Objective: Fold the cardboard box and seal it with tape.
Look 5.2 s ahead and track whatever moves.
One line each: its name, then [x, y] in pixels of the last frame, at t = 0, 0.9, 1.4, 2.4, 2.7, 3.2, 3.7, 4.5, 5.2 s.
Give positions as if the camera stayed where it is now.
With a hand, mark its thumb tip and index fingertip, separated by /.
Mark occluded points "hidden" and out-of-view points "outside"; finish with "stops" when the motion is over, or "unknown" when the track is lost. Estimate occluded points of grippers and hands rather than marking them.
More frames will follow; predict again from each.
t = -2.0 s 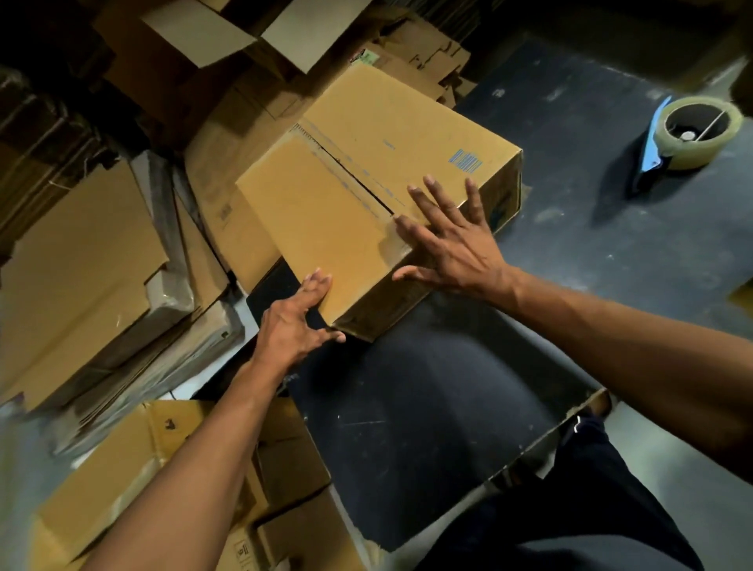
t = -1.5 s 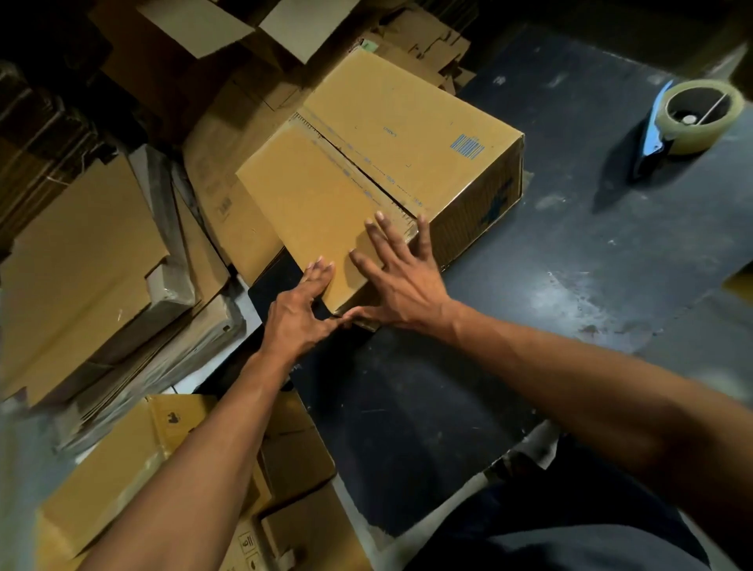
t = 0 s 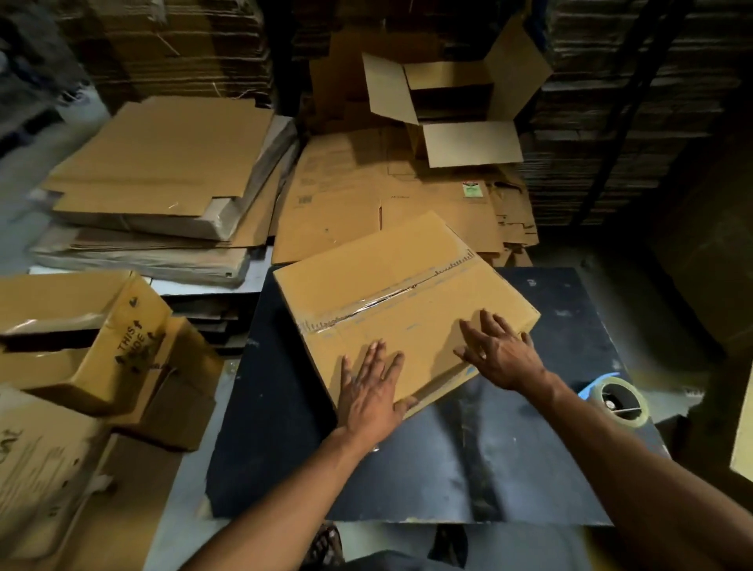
brown cardboard box with small blue stamp: [400, 312] [395, 314] [408, 319] [424, 308] stops
blue tape dispenser with clear tape roll: [616, 401] [616, 401] [616, 401] [615, 407] [627, 450] [579, 479] [463, 433] [429, 386] [415, 387]
left hand: [413, 397]/[397, 350] [357, 350]/[326, 331] [405, 401]/[401, 357] [534, 368]/[516, 341] [556, 386]/[538, 362] [515, 414]/[543, 451] [401, 409]/[419, 413] [311, 391]/[314, 395] [317, 393]/[320, 400]
right hand: [458, 349]/[463, 321] [404, 447]/[406, 412] [483, 413]/[496, 371] [610, 396]/[586, 383] [622, 438]/[622, 421] [583, 486]/[562, 436] [464, 460]/[449, 397] [429, 395]/[395, 367] [410, 391]/[384, 370]

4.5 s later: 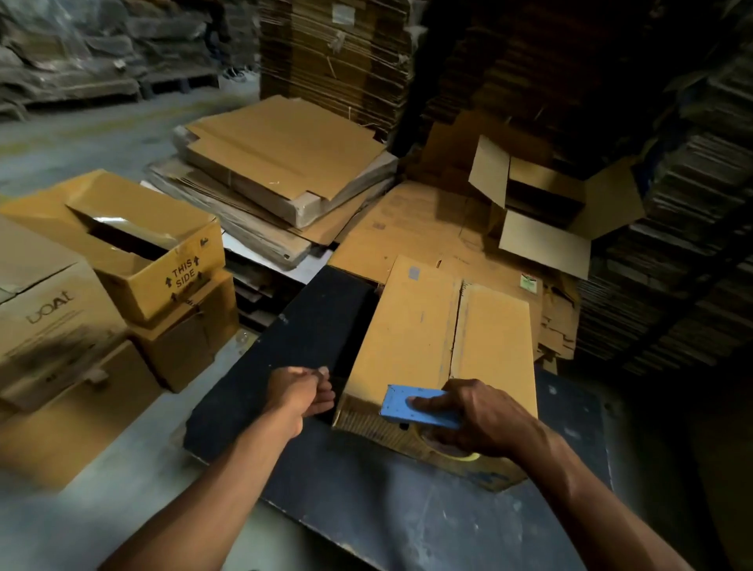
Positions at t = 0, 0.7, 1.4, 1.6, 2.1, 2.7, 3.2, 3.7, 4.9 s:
blue tape dispenser with clear tape roll: [433, 416] [417, 414] [410, 414] [408, 416] [409, 415] [409, 414] [418, 415] [475, 442] [498, 445]
left hand: [325, 375]/[325, 380] [325, 382]/[325, 389] [337, 392]/[341, 402] [338, 392]/[339, 403] [335, 368]/[338, 386] [347, 409]/[339, 375] [358, 420]/[366, 389] [362, 434]/[367, 392] [472, 473]/[431, 416]
right hand: [427, 426]/[408, 388] [410, 417]/[394, 389] [402, 418]/[387, 391] [404, 418]/[387, 392] [403, 416]/[386, 391] [403, 421]/[386, 393] [420, 421]/[399, 394] [483, 447]/[452, 418] [484, 449]/[461, 419]

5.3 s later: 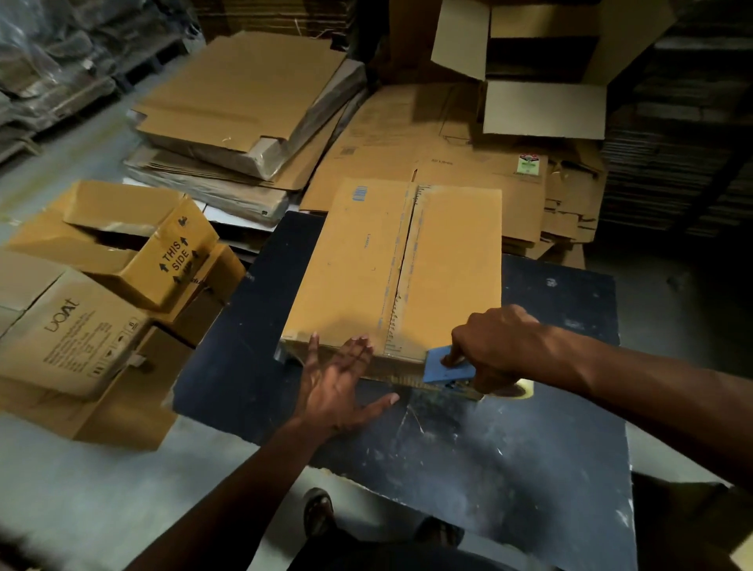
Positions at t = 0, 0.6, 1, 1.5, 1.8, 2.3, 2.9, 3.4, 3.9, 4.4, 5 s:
brown cardboard box with small blue stamp: [400, 283] [400, 283] [400, 283] [400, 283] [400, 283] [400, 283] [400, 283] [400, 283] [418, 276] [436, 276] [441, 280]
blue tape dispenser with clear tape roll: [471, 371] [479, 374] [476, 374] [478, 376] [514, 377] [544, 384] [580, 389] [573, 402] [531, 402] [594, 438] [598, 422]
left hand: [396, 392]/[370, 339] [454, 405]/[428, 356] [386, 384]/[353, 339] [451, 405]/[430, 354] [452, 401]/[433, 347] [483, 416]/[469, 362] [504, 425]/[491, 365] [516, 426]/[508, 362] [497, 407]/[500, 372] [524, 409]/[521, 379] [521, 329]/[513, 323]
right hand: [474, 372]/[445, 347] [481, 382]/[453, 351] [478, 380]/[454, 348] [483, 385]/[457, 352] [523, 387]/[490, 355] [544, 388]/[518, 362] [585, 397]/[557, 368] [590, 415]/[565, 386] [549, 405]/[537, 386] [616, 425]/[576, 407] [588, 403]/[575, 360]

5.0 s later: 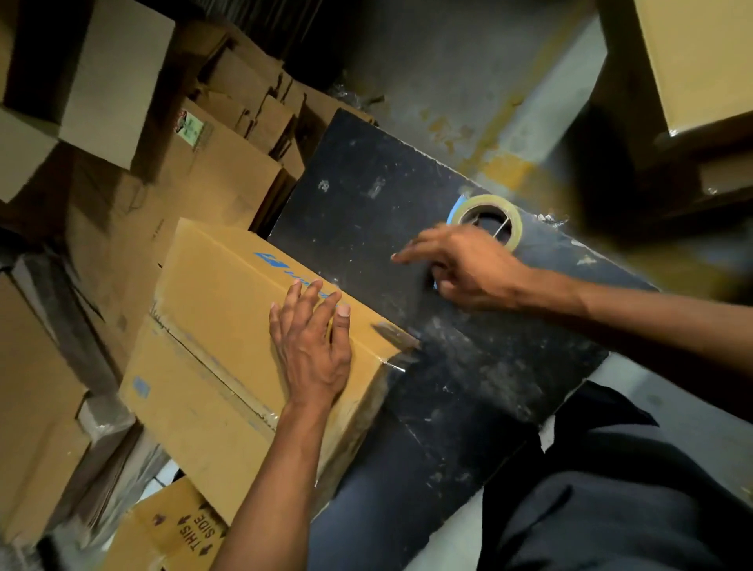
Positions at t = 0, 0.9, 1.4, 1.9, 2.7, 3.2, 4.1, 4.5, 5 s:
brown cardboard box with small blue stamp: [259, 359] [246, 369] [229, 488] [231, 494] [240, 510] [255, 504] [267, 477] stops
left hand: [339, 305]/[337, 294] [332, 305]/[329, 283] [203, 550]/[216, 516] [276, 551]/[251, 522] [280, 543]/[261, 522] [279, 540]/[263, 518] [280, 522]/[300, 536] outside/[304, 539] outside
right hand: [447, 271]/[396, 254] [444, 362]/[407, 305] [341, 562]/[320, 554] outside/[325, 518] outside/[314, 532] outside/[326, 523] [336, 503]/[341, 499] [340, 501]/[344, 501] [374, 519]/[379, 518]

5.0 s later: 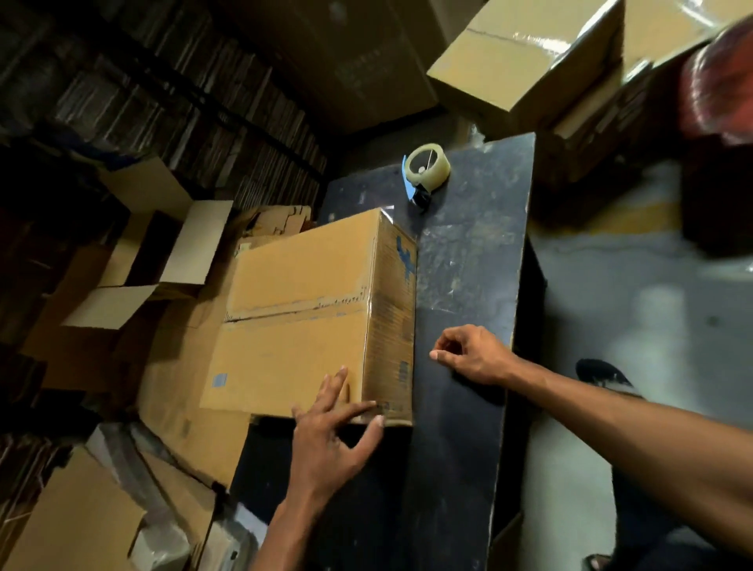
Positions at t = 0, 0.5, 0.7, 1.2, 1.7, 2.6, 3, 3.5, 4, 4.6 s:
brown cardboard box with small blue stamp: [320, 324] [311, 313] [314, 307] [313, 311] [313, 310] [314, 311] [313, 313] [313, 321] stops
left hand: [383, 423]/[382, 404] [365, 215]/[366, 203] [369, 220]/[368, 203] [370, 223]/[370, 209] [369, 224]/[367, 209] [369, 225]/[368, 210] [369, 224]/[367, 210] [363, 237]/[366, 212] [358, 233]/[352, 217] [330, 348]/[320, 330]
right hand: [432, 355]/[438, 358] [421, 218]/[405, 192] [413, 246]/[393, 213] [414, 254]/[407, 214] [403, 230]/[397, 217] [388, 218]/[386, 222] [381, 216]/[379, 215] [374, 228]/[370, 210] [381, 265]/[373, 213] [385, 283]/[360, 235]

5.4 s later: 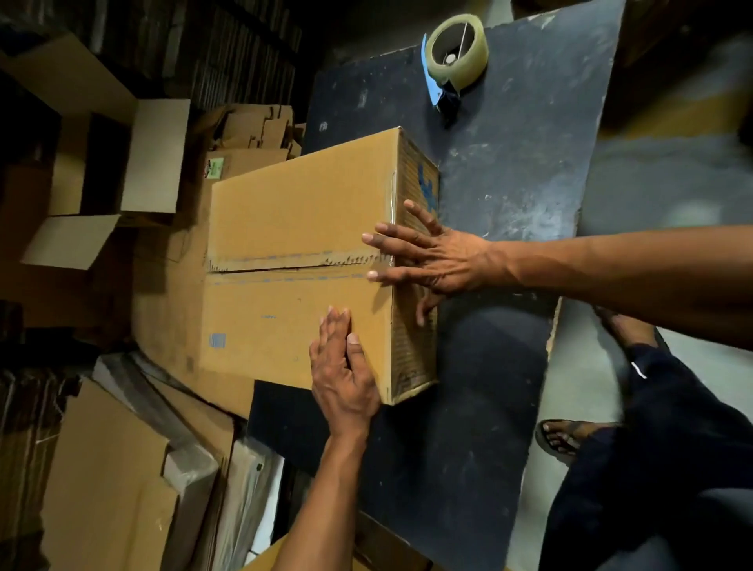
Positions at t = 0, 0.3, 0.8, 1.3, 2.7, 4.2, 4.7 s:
brown cardboard box with small blue stamp: [320, 268] [321, 269] [290, 294] [309, 268] [301, 349] outside outside
left hand: [351, 337]/[343, 309] [349, 338]/[342, 309] [336, 338]/[330, 319] [260, 339]/[244, 361] [235, 352]/[212, 367] outside outside
right hand: [408, 314]/[365, 254] [393, 360]/[360, 293] [376, 355]/[367, 305] [276, 184]/[275, 147] [287, 223]/[304, 192] outside outside

